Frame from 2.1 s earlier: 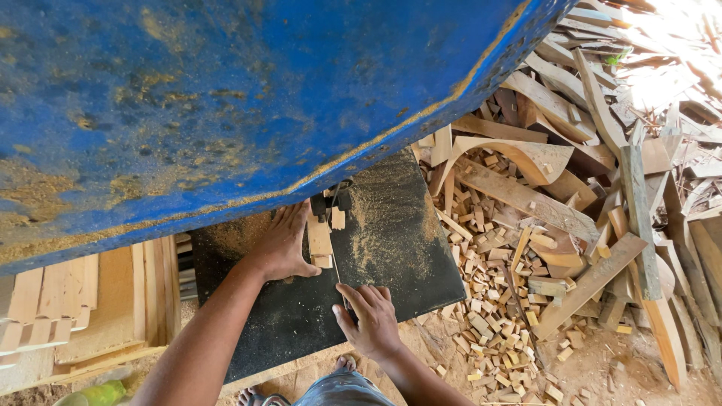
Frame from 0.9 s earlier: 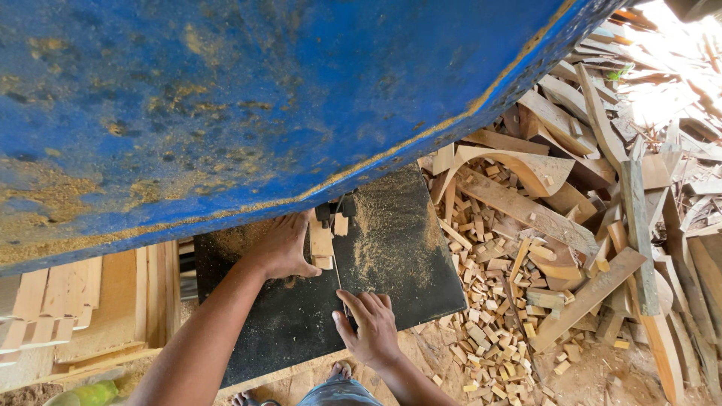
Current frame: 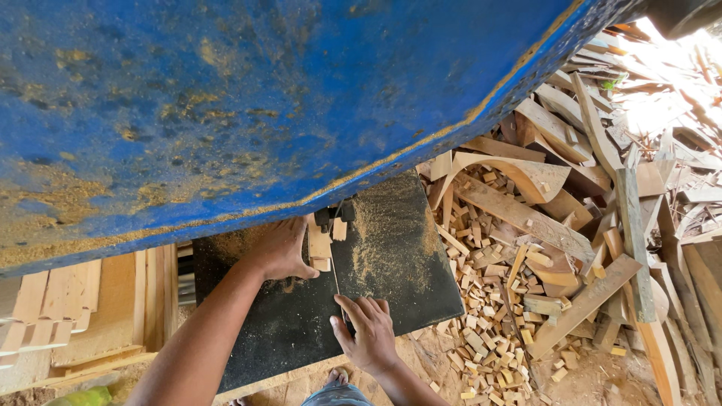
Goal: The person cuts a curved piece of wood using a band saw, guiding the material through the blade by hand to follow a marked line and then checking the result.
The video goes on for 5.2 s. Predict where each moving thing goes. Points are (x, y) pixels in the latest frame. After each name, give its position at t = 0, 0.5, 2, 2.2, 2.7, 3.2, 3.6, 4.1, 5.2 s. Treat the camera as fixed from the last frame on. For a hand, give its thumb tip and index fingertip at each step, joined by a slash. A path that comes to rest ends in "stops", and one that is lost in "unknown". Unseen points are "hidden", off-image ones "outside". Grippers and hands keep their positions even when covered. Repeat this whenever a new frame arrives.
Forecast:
curved pale wooden slat: (319, 240) (321, 237) (296, 213) (290, 231) (310, 299) (323, 356) outside outside hidden
left hand: (315, 281)/(302, 207) (316, 274)/(304, 209) (294, 250)/(279, 223) (267, 299)/(263, 284) (305, 397)/(294, 362) outside/(283, 374) outside outside outside
right hand: (334, 317)/(338, 296) (334, 316)/(340, 294) (338, 315)/(343, 299) (350, 311)/(353, 294) (295, 383)/(315, 328) outside/(355, 403) (397, 379)/(339, 370) outside/(233, 395) (328, 382)/(320, 376)

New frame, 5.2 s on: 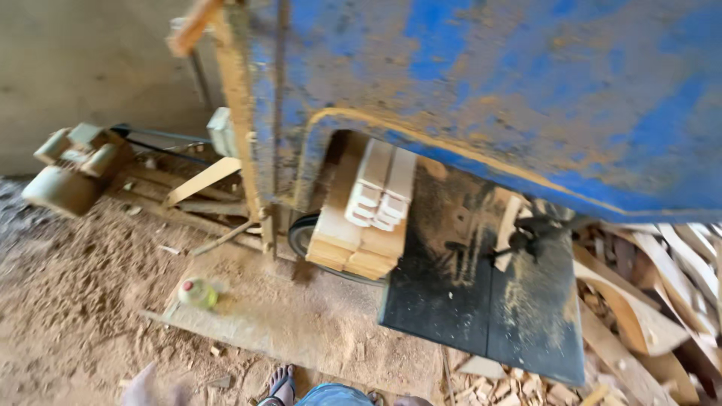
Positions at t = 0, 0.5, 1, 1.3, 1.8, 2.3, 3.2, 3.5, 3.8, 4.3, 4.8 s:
pale wooden slat with tenon ends: (400, 173) (389, 148) (449, 208) (442, 286) (445, 322) (470, 300) (475, 289) stops
left hand: (203, 355)/(169, 348) (374, 201)/(386, 145) (421, 272)/(425, 249) (407, 376)/(421, 357) (422, 336)/(417, 282) (440, 317)/(446, 260) (443, 310)/(451, 249) stops
right hand: (369, 379)/(359, 372) (378, 381)/(373, 370) (410, 332)/(406, 352) (426, 337)/(412, 314) (449, 379)/(448, 357) (448, 388)/(462, 353) (454, 375)/(471, 340) (452, 375)/(470, 341) stops

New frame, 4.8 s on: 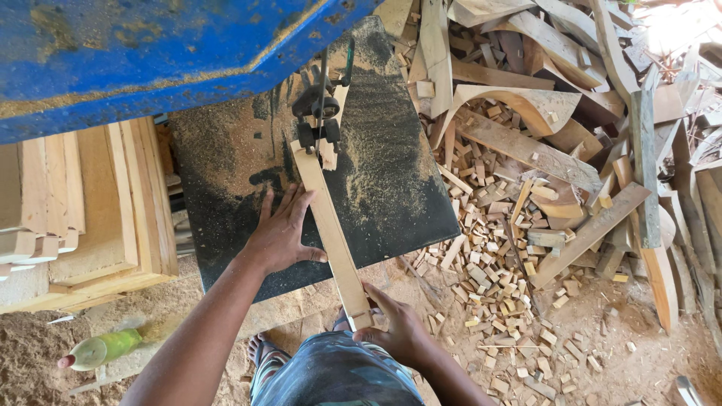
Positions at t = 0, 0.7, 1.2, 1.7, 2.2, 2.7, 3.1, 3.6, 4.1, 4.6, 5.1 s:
pale wooden slat with tenon ends: (332, 236) (331, 235) (331, 233) (331, 231) (329, 233) (328, 236) (325, 235) (324, 235) (323, 233) (321, 230) (320, 227)
left hand: (327, 265)/(311, 189) (327, 263)/(311, 189) (331, 264)/(309, 191) (329, 262)/(309, 190) (325, 259)/(306, 188) (323, 259)/(307, 187) (318, 258)/(307, 187) (318, 256)/(307, 186) stops
right hand: (352, 339)/(362, 282) (352, 337)/(362, 283) (359, 335)/(370, 280) (359, 334)/(371, 278) (352, 335)/(369, 280) (347, 338)/(363, 280) (341, 339)/(357, 281) (342, 341)/(356, 280) (337, 340)/(353, 281) stops

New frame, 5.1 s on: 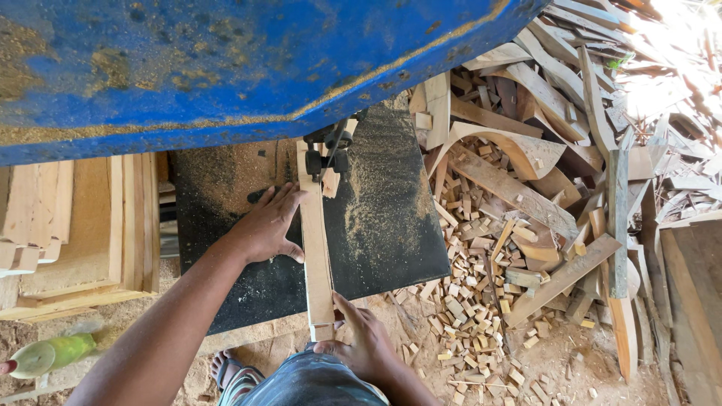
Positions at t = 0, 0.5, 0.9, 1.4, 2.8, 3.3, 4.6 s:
pale wooden slat with tenon ends: (315, 238) (315, 236) (315, 239) (317, 228) (318, 222) (319, 218) (316, 213)
left hand: (304, 263)/(305, 188) (303, 259)/(305, 185) (305, 256)/(309, 186) (307, 252)/(309, 183) (331, 333)/(313, 258) (327, 324)/(316, 256) (324, 307)/(313, 250)
right hand: (315, 352)/(337, 291) (316, 347)/(338, 287) (319, 342)/(339, 284) (324, 331)/(344, 275) (325, 318)/(342, 267) (325, 315)/(342, 263) (325, 309)/(340, 258)

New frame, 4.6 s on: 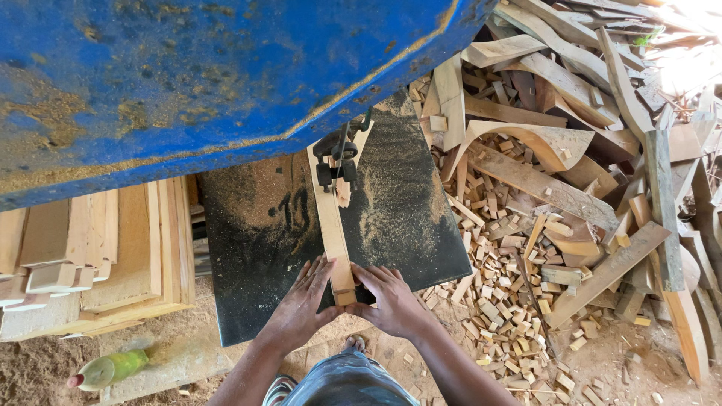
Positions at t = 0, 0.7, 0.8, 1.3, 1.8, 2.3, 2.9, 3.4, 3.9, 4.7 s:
left hand: (344, 311)/(330, 256) (339, 306)/(327, 254) (338, 304)/(327, 252) (333, 300)/(326, 249) (333, 298)/(325, 245) (331, 294)/(326, 241) (328, 291)/(324, 239) (327, 289)/(323, 237) (330, 285)/(324, 234) (329, 281)/(322, 228)
right hand: (345, 313)/(357, 263) (340, 309)/(353, 259) (339, 309)/(352, 259) (336, 306)/(350, 257) (336, 303)/(349, 254) (335, 299)/(348, 250) (334, 294)/(348, 247) (335, 291)/(346, 246) (364, 290)/(376, 256) (366, 294)/(373, 266)

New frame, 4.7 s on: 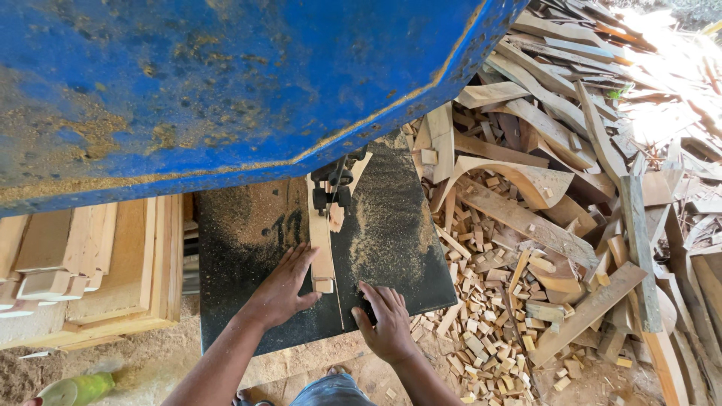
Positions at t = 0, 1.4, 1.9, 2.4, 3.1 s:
left hand: (320, 296)/(314, 243) (319, 286)/(314, 236) (319, 283)/(313, 233) (319, 280)/(314, 231) (319, 275)/(314, 225)

